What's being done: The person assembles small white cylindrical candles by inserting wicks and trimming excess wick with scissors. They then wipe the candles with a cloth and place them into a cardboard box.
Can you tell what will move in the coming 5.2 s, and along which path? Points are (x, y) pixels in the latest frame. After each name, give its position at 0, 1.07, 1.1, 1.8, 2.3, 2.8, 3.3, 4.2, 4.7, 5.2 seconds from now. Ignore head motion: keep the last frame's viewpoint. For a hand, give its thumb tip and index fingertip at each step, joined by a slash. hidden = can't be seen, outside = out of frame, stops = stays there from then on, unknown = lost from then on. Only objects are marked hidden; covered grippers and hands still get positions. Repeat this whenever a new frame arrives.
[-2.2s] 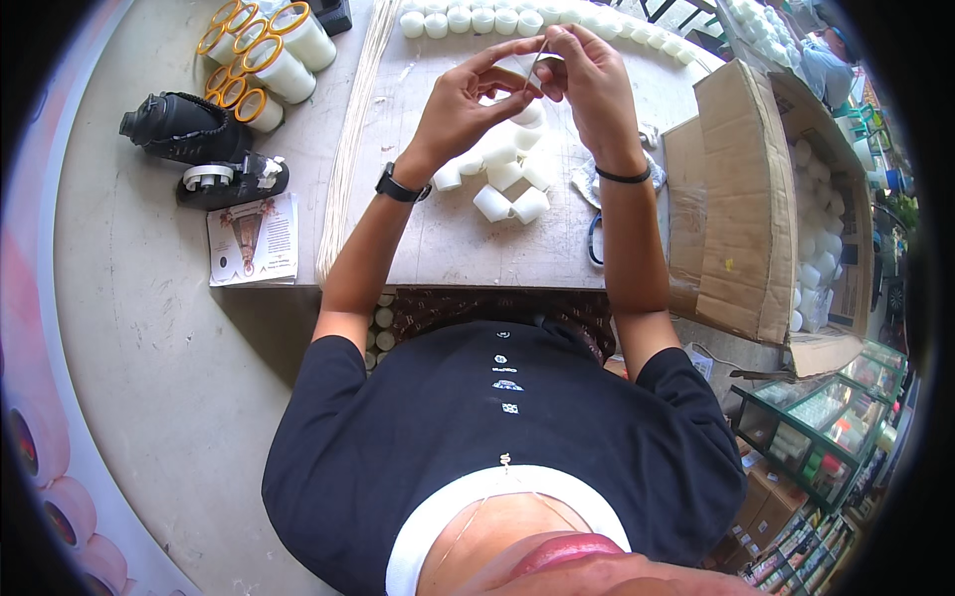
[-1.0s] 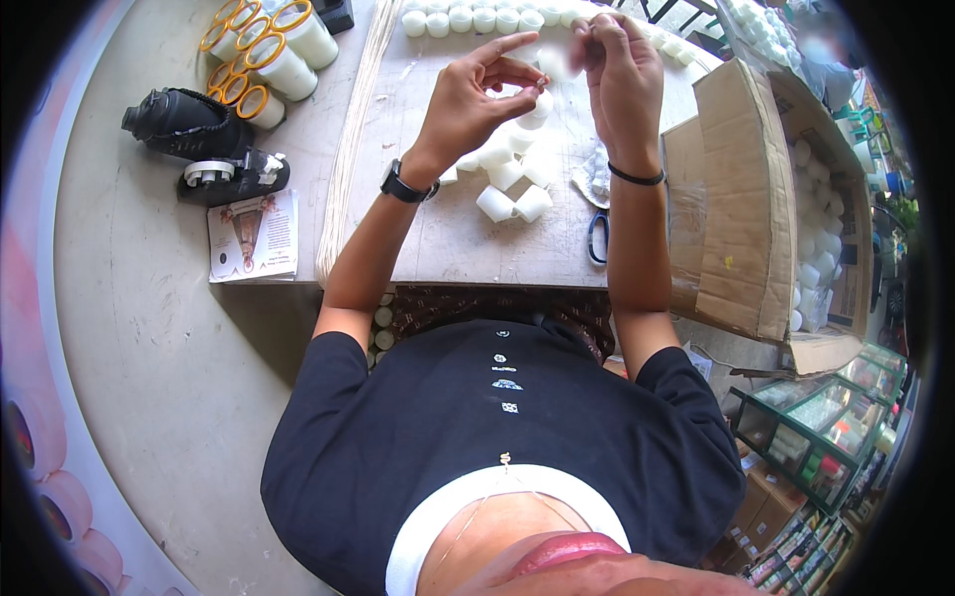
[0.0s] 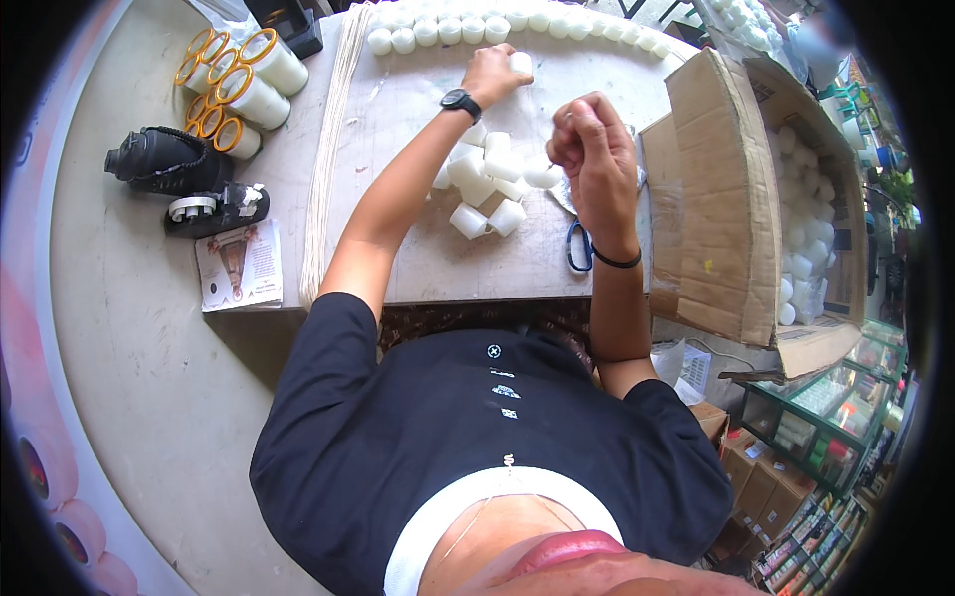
string of white candles: (491, 177) (441, 184) (441, 184) (446, 182) (443, 169) (451, 170) (451, 173) (453, 171) (453, 179) (468, 198)
small white candle: (519, 66) (407, 149) (409, 151) (416, 158) (412, 171) (414, 186) (418, 196) (428, 202) (432, 219) (473, 211)
left hand: (536, 78)/(508, 55) (383, 161)/(406, 126) (382, 161)/(406, 128) (398, 171)/(410, 130) (401, 182)/(401, 148) (411, 197)/(404, 164) (423, 212)/(408, 173) (436, 218)/(419, 177) (466, 222)/(439, 169) (443, 184)/(465, 180)
right hand: (581, 104)/(569, 125) (452, 166)/(461, 157) (451, 167)/(460, 158) (441, 178)/(447, 166) (439, 187)/(445, 179) (445, 204)/(448, 186) (445, 212)/(446, 203) (452, 214)/(458, 208) (440, 202)/(441, 194) (465, 164)/(463, 159)

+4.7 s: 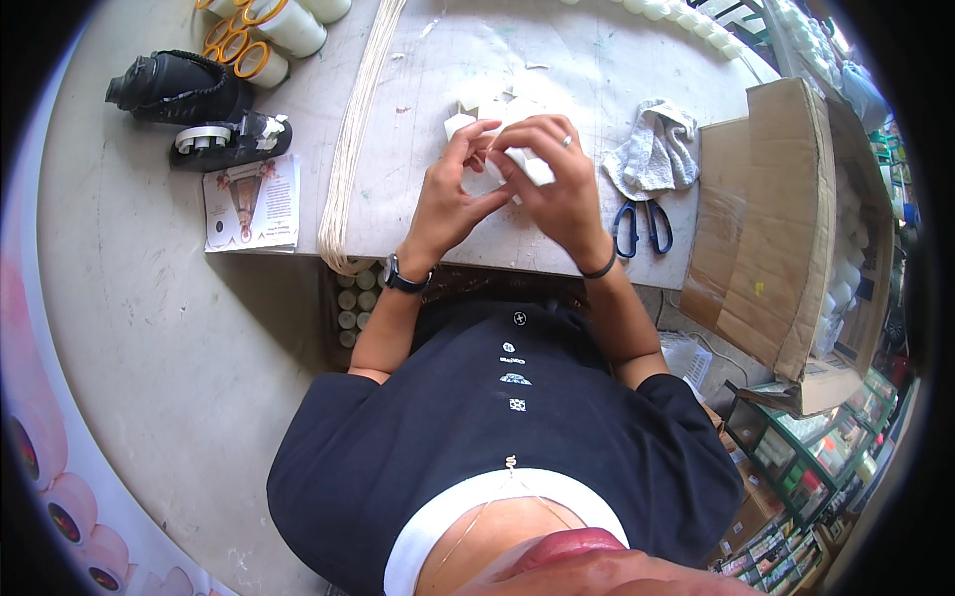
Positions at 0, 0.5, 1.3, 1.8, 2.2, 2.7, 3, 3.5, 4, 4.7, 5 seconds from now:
string of white candles: (512, 137) (527, 161) (526, 155) (531, 148) (520, 139) stops
small white candle: (482, 177) (530, 176) (520, 163) hidden hidden hidden hidden hidden hidden hidden hidden
left hand: (517, 185)/(495, 123) (499, 141)/(529, 142) (509, 139)/(531, 132) (526, 153)/(524, 136) (510, 149)/(501, 144) (489, 148)/(502, 154) (477, 153)/(492, 158) (496, 163)/(493, 161) (504, 165)/(509, 157) (507, 174)/(511, 170) (507, 175)/(510, 168)
right hand: (496, 160)/(500, 153) (531, 124)/(527, 117) (538, 131)/(539, 129) (536, 146)/(541, 145) (522, 147)/(529, 147) (506, 165)/(507, 153) (499, 171)/(496, 158) (510, 169)/(515, 157) (518, 173)/(523, 162) stops

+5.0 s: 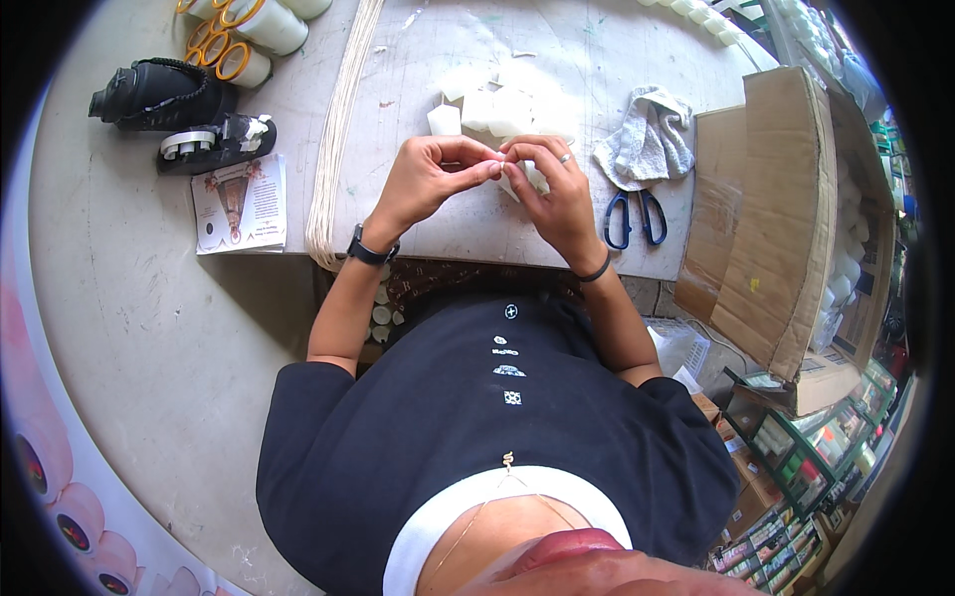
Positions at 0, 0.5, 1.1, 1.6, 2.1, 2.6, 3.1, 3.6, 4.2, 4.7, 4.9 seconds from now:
string of white candles: (504, 125) (505, 123) (505, 125) (506, 122) (531, 122) (532, 118) (535, 121) (530, 120) (548, 90) (541, 36) (541, 37)
small white candle: hidden hidden hidden hidden (675, 44) (632, 32) hidden hidden hidden (629, 89) (629, 89)
small white candle: (443, 121) (443, 121) (443, 121) (443, 121) (448, 123) (446, 122) (441, 118) (369, 85) (257, 153) (397, 163) (406, 184)
small white candle: hidden hidden hidden hidden hidden hidden hidden (431, 79) (349, 136) (436, 160) (442, 166)
left hand: (493, 168)/(497, 161) (490, 169)/(490, 165) (487, 167)/(484, 158) (489, 160)/(486, 154) (467, 140)/(440, 99) (461, 134)/(452, 108) (412, 114)/(450, 106) (323, 88)/(385, 68) (189, 164)/(285, 116) (368, 181)/(411, 131) (398, 209)/(422, 150)
right hand: (508, 170)/(510, 160) (504, 175)/(511, 161) (507, 174)/(510, 159) (510, 173)/(510, 162) (712, 33)/(701, 22) (645, 13)/(644, 16) (591, 34)/(610, 18) (565, 139)/(565, 125) (690, 25)/(676, 28) (675, 17)/(680, 26) (673, 27)/(681, 34)

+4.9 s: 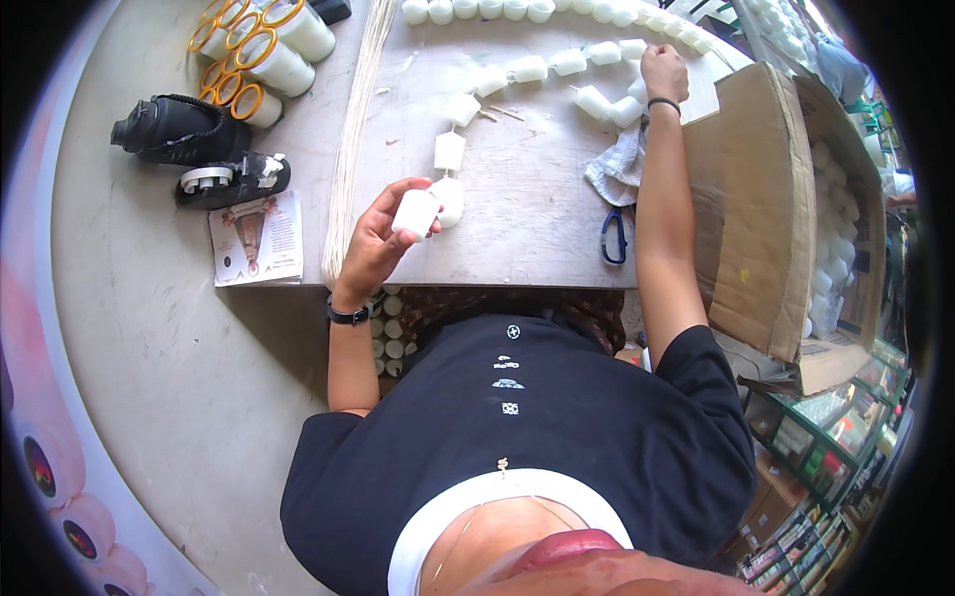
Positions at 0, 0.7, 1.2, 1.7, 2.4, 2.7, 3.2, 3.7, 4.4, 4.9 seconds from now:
blue-handled scissors: (616, 228) (616, 228) (616, 228) (616, 228) (616, 228) (616, 228) (616, 228) (627, 203) (549, 269) (523, 257)
grey-white cloth: (616, 167) (631, 139) (537, 172) (454, 217) (530, 159) (574, 111) (672, 74) (646, 120) stops
string of white candles: (527, 70) (527, 72) (528, 73) (565, 69) (574, 64) (578, 55) (577, 59) (534, 64) (502, 103) (495, 94)
small white candle: (415, 215) (435, 100) (429, 54) (462, 26) (450, 95) (463, 191) (525, 117) (475, 218) (460, 264) (459, 265)
small white candle: (446, 197) hidden hidden hidden hidden (469, 154) (471, 166) (473, 176) (457, 200) (457, 200)
left hand: (409, 237)/(427, 184) (424, 100)/(442, 90) (401, 56)/(440, 41) (409, 19)/outside (432, 124)/(464, 66) (482, 233)/(469, 164) (542, 155)/(529, 91) (485, 241)/(484, 196) (446, 288)/(469, 247) (447, 289)/(474, 249)
right hand: (649, 44)/(658, 50) (638, 143)/(653, 114) (505, 181)/(494, 154) (413, 242)/(392, 223) (517, 182)/(507, 159) (595, 115)/(574, 95) (711, 90)/(693, 55) (623, 235)/(652, 205) (543, 287)/(537, 280) (518, 266)/(510, 276)

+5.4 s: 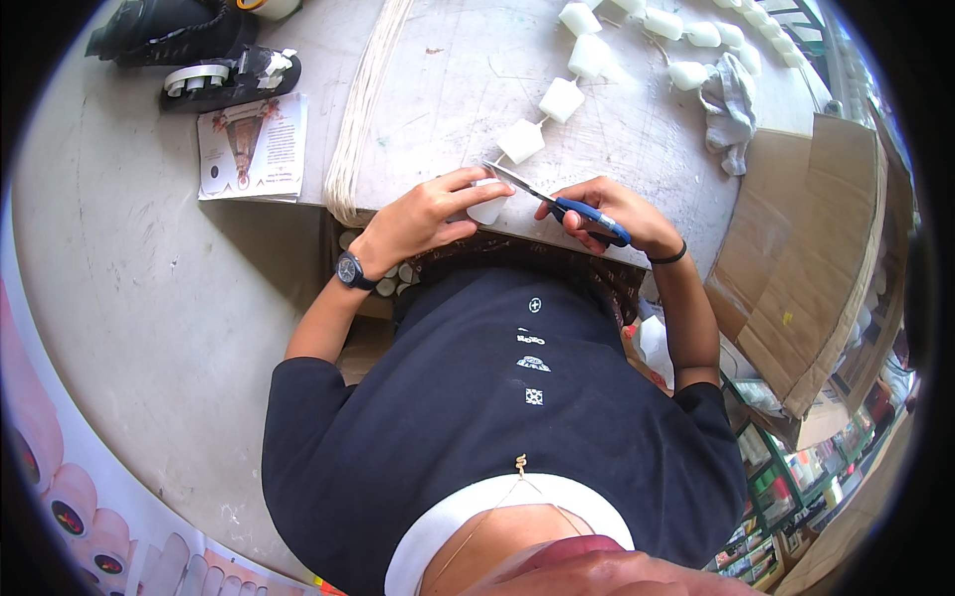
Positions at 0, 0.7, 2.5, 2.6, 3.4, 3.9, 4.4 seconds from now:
blue-handled scissors: (558, 204) (636, 171) (618, 163) (618, 164) (642, 156) (651, 157) (581, 194)
small white candle: (486, 203) (444, 125) (454, 24) (454, 23) outside hidden hidden
small white candle: (519, 142) (519, 142) (519, 142) (519, 142) (519, 142) (519, 142) (496, 151)
left hand: (469, 228)/(511, 189) (438, 148)/(461, 99) (460, 33)/(466, 7) (459, 32)/(465, 6) outside (593, 23)/outside (471, 171)/(515, 135)
right hand: (556, 220)/(543, 223) (654, 192)/(601, 171) (605, 172)/(590, 162) (606, 172)/(590, 162) (641, 166)/(607, 145) (641, 169)/(612, 151) (571, 211)/(571, 210)

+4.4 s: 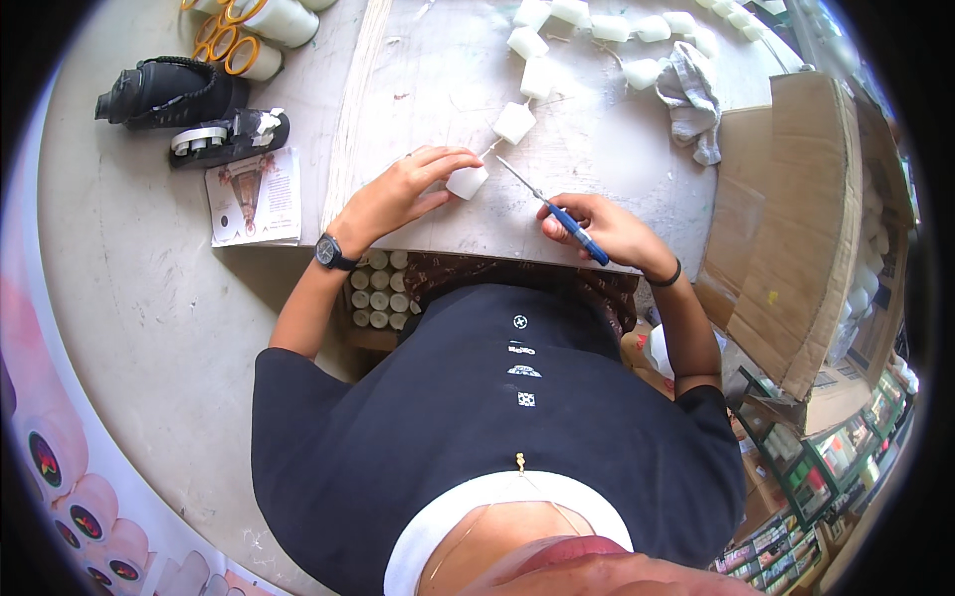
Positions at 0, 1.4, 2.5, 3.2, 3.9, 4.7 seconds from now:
blue-handled scissors: (554, 210) (556, 186) (595, 204) (563, 146) (559, 139) (580, 123)
small white candle: (467, 180) (472, 182) outside stops
small white candle: (513, 122) (513, 122) (492, 120) (487, 136) stops
left hand: (449, 202)/(482, 163) (453, 200)/(488, 167) (494, 129)/(512, 96) (467, 152)/(508, 120) (475, 152)/(512, 124) (472, 159)/(508, 129)
right hand: (540, 228)/(547, 227) (541, 199)/(542, 197) (578, 214)/(575, 213) (544, 148)/(559, 176) (539, 145)/(556, 165) (568, 133)/(558, 137)

